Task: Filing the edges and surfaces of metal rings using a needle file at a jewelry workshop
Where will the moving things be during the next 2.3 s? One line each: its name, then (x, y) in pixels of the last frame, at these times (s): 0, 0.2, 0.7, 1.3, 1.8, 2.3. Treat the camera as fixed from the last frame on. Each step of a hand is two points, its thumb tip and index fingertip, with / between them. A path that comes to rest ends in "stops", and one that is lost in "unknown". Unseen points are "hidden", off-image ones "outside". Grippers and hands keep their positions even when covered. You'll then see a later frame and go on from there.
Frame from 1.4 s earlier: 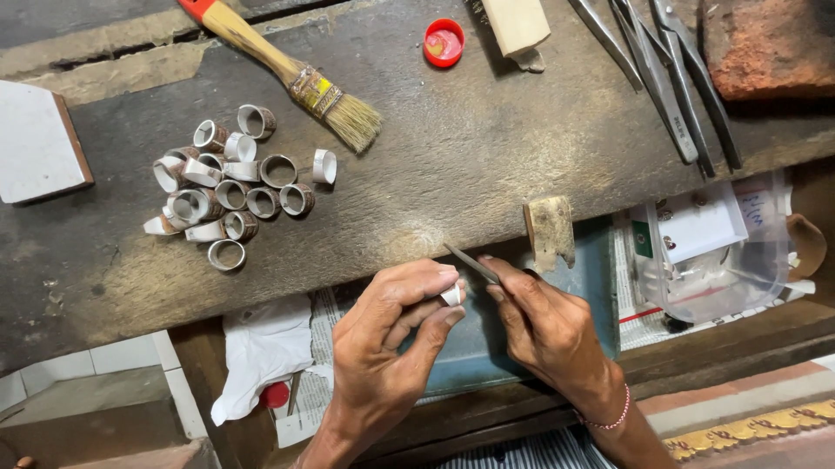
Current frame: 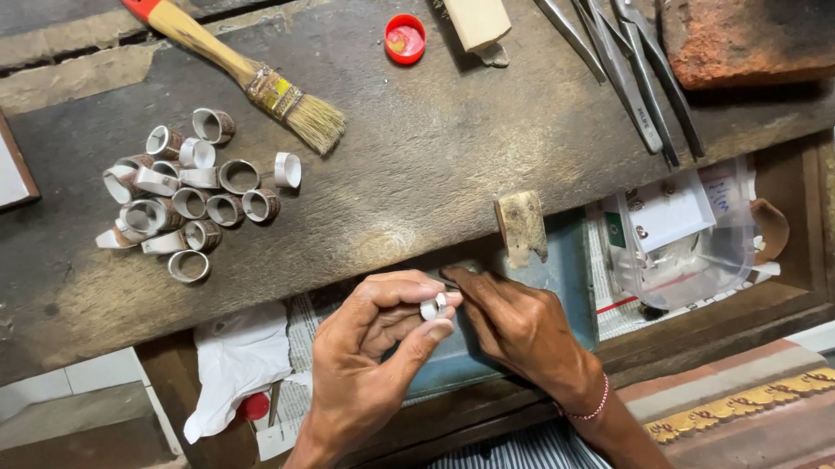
silver metal ring: (434, 306) (435, 305) (433, 301) (408, 301) (404, 295) (404, 295)
steel needle file: (451, 284) (453, 284) (455, 285) (468, 269) (445, 282) (439, 281)
left hand: (446, 329)/(433, 296) (445, 330)/(432, 299) (441, 329)/(425, 294) (418, 317)/(406, 291) (420, 317)/(400, 281) (425, 317)/(394, 280)
right hand: (463, 296)/(449, 271) (464, 295)/(448, 272) (464, 298)/(452, 273) (485, 310)/(477, 268) (472, 320)/(465, 279) (467, 321)/(457, 280)

